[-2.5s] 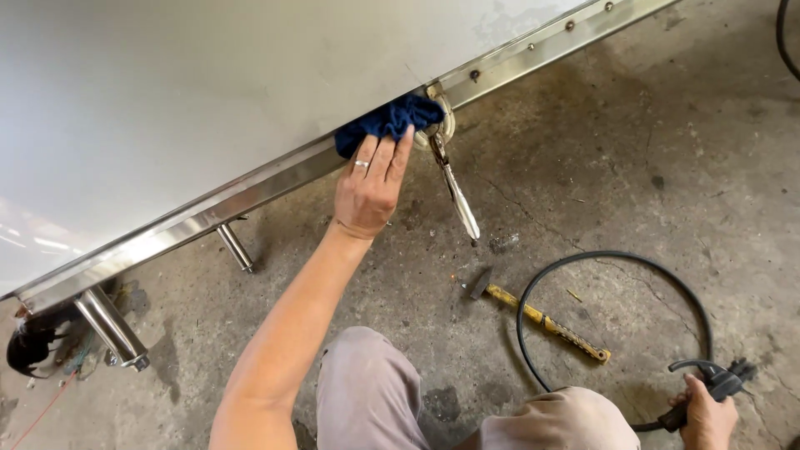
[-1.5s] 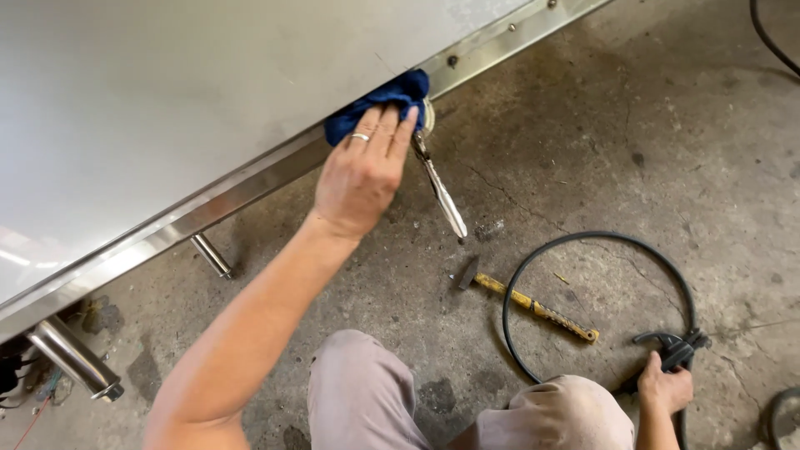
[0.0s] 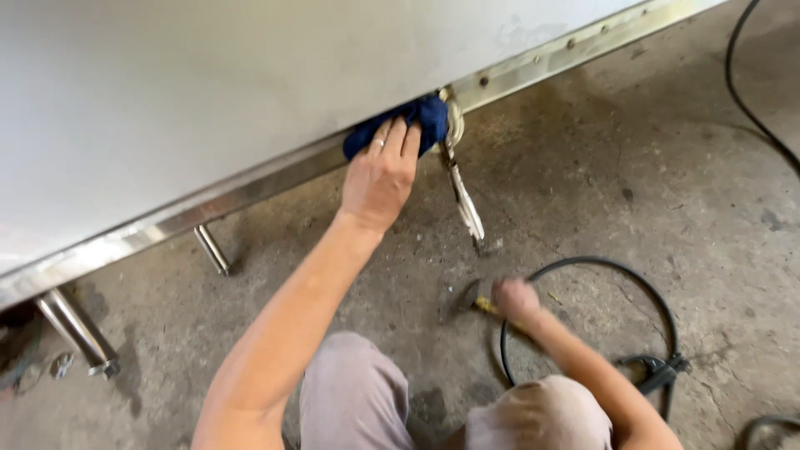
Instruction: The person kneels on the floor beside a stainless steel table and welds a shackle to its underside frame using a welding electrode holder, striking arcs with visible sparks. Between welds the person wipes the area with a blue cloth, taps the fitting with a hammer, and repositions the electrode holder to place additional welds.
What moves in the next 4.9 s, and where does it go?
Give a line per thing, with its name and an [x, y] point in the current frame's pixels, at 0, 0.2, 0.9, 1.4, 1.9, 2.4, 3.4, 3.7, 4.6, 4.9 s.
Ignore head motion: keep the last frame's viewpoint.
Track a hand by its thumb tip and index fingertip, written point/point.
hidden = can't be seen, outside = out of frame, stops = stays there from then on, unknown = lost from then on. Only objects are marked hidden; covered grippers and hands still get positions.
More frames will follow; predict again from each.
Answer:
blue cloth: [400, 121] [343, 138] [368, 138] [380, 133] [385, 133] [458, 88] [203, 219] [347, 270] [328, 294] [326, 301]
locking pliers clamp with U-shaped jaws: [451, 159] [451, 159] [453, 154] [461, 147] [468, 171] [510, 145] [456, 160] [383, 194] [329, 212] [340, 217]
left hand: [398, 147]/[404, 125] [344, 146]/[345, 132] [381, 148]/[382, 127] [397, 144]/[402, 116] [406, 134]/[408, 112] [488, 104]/[499, 79] [214, 213]/[199, 199] [346, 230]/[337, 223] [329, 234]/[348, 254] [331, 235]/[345, 262]
right hand: [496, 288]/[500, 286] [525, 216]/[525, 211] [466, 200]/[481, 191] [461, 193]/[480, 190] [480, 210]/[492, 207] [503, 187]/[507, 187] [465, 202]/[464, 179] [393, 234]/[399, 213] [329, 264]/[332, 267] [325, 279]/[354, 237]

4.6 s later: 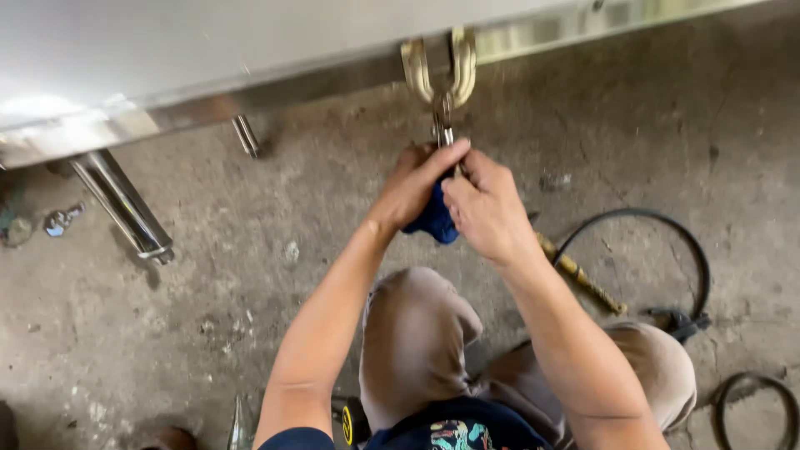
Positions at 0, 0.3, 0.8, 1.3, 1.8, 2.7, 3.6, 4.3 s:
blue cloth: [435, 217] [433, 225] [425, 219] [423, 210] [425, 210] [426, 210] [367, 258] [449, 252]
locking pliers clamp with U-shaped jaws: [444, 122] [453, 132] [444, 125] [444, 126] [447, 128] [435, 126] [529, 171] [529, 171]
black welding electrode holder with rod and cable: [681, 329] [681, 329] [681, 329] [681, 329] [681, 329] [681, 329] [681, 329] [782, 342]
left hand: [460, 150]/[458, 177] [463, 152]/[454, 185] [449, 144]/[434, 183] [463, 150]/[448, 186] [463, 149]/[450, 179] [458, 147]/[442, 177] [362, 231]/[370, 224] [477, 228]/[461, 229]
right hand: [447, 185]/[449, 189] [452, 201]/[466, 159] [444, 207]/[457, 165] [452, 206]/[439, 167] [445, 205]/[437, 165] [437, 197]/[431, 175] [729, 391]/[731, 391] [737, 341]/[777, 351]

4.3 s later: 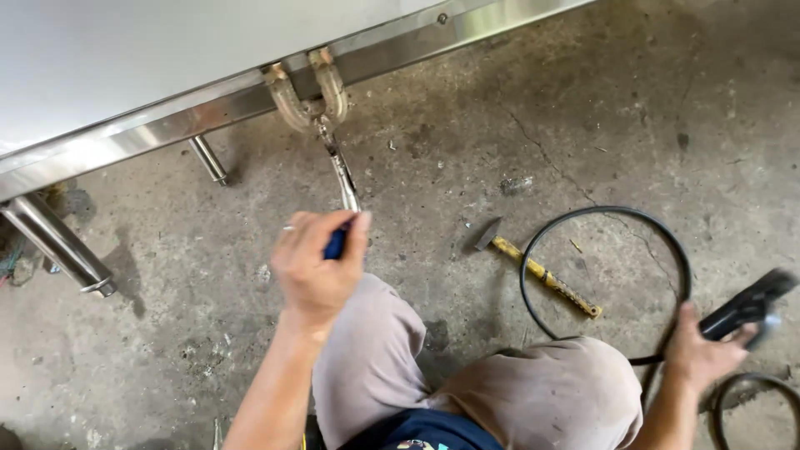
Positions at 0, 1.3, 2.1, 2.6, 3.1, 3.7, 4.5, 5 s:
blue cloth: [336, 241] [474, 281] [462, 310] [458, 306] [459, 305] [458, 305] [453, 319] [444, 305]
black welding electrode holder with rod and cable: [735, 314] [675, 365] [529, 299] [505, 282] [508, 279] [508, 279] [499, 301] [474, 288]
left hand: [363, 216]/[348, 219] [516, 274]/[485, 275] [506, 316]/[506, 282] [491, 299]/[488, 282] [492, 297]/[488, 283] [492, 300]/[487, 283] [483, 317]/[480, 294] [467, 305]/[459, 292]
right hand: [689, 316]/[729, 323] [688, 292]/[681, 269] [503, 292]/[517, 284] [488, 283]/[497, 275] [485, 285]/[496, 276] [483, 286]/[493, 275] [484, 297]/[495, 287] [473, 288]/[486, 277]

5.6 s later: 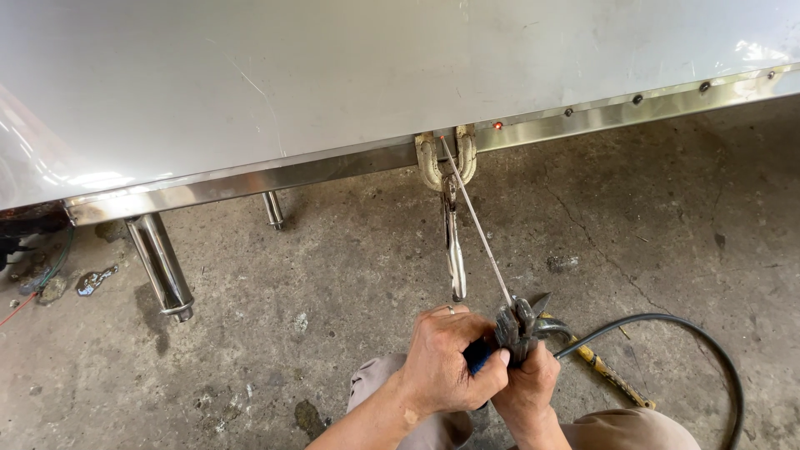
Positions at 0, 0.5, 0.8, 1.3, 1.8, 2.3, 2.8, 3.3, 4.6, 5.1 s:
blue cloth: [476, 354] [474, 353] [473, 352] [473, 360] [472, 365] [471, 360] [472, 358] [472, 354] [472, 358] [388, 178]
black welding electrode holder with rod and cable: [518, 334] [517, 334] [512, 332] [479, 327] [473, 340] [479, 347] [494, 372] [499, 368] [699, 410] [774, 427]
left hand: [499, 357]/[492, 344] [499, 356]/[489, 344] [498, 356]/[489, 343] [492, 363]/[477, 352] [486, 357]/[469, 358] [486, 355]/[472, 354] [487, 355]/[470, 356] [488, 351]/[472, 350] [502, 333]/[491, 330] [400, 192]/[390, 169]
right hand: [491, 346]/[507, 336] [491, 339]/[514, 308] [491, 342]/[509, 318] [497, 348]/[510, 339] [489, 341]/[504, 333] [485, 341]/[501, 329] [485, 339]/[498, 327] [480, 337]/[494, 319] [630, 374]/[630, 381] [789, 402]/[781, 399]

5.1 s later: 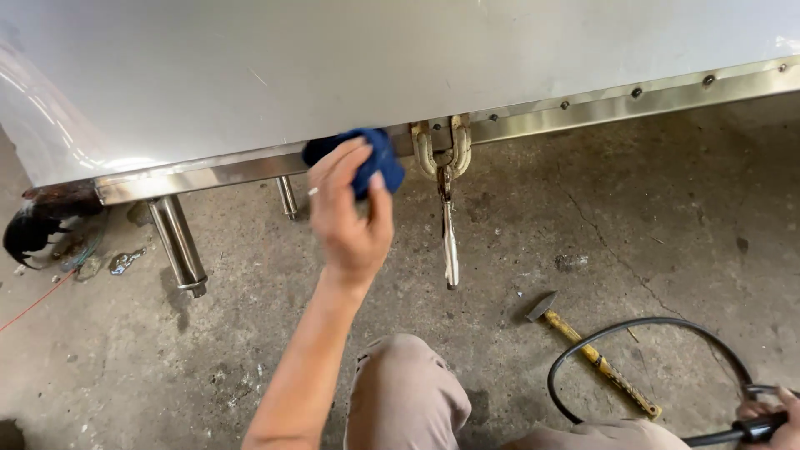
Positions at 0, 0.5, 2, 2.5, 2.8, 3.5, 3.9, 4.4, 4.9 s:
blue cloth: [362, 159] [359, 139] [410, 119] [429, 99] [420, 107] [417, 104] [414, 108] [386, 115] [329, 129]
yellow-handled hammer: [588, 351] [588, 351] [577, 327] [636, 179] [550, 145] [536, 136] [594, 138] [529, 146] [424, 143]
black welding electrode holder with rod and cable: [769, 424] [743, 441] [703, 384] stops
left hand: [376, 174]/[363, 150] [375, 158]/[374, 132] [408, 145]/[428, 120] [429, 119]/[460, 94] [427, 136]/[446, 109] [424, 137]/[442, 108] [414, 133]/[434, 111] [404, 139]/[416, 116] [340, 157]/[344, 127]
right hand: [791, 401]/[783, 398] [721, 420]/[724, 431] [543, 317]/[547, 301] [579, 189]/[578, 169] [524, 147]/[541, 128] [524, 126]/[537, 130] [578, 125]/[588, 123] [517, 144]/[528, 126] [438, 152]/[453, 137]

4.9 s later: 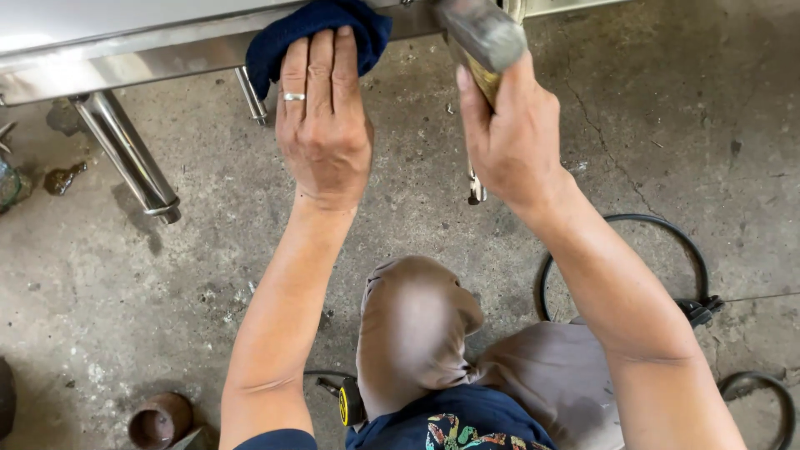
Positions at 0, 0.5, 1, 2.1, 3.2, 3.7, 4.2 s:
blue cloth: [319, 32] [372, 143] [420, 235] [450, 260] [309, 252] [321, 250] [322, 247]
locking pliers clamp with U-shaped jaws: [481, 138] [481, 138] [481, 138] [439, 100] [221, 91] [234, 95] [241, 91]
yellow-handled hammer: [488, 87] [607, 144] [500, 247] [409, 200] stops
left hand: [335, 73]/[340, 29] [362, 155]/[353, 131] [456, 199]/[444, 204] [481, 193]/[476, 221] [290, 207]/[317, 190] [307, 202]/[330, 205] [309, 205]/[324, 211]
right hand: [470, 72]/[492, 49] [604, 112]/[615, 97] [495, 177]/[495, 174] [439, 118]/[428, 113] [258, 127]/[262, 109] [264, 125]/[270, 120] [282, 147]/[286, 123]

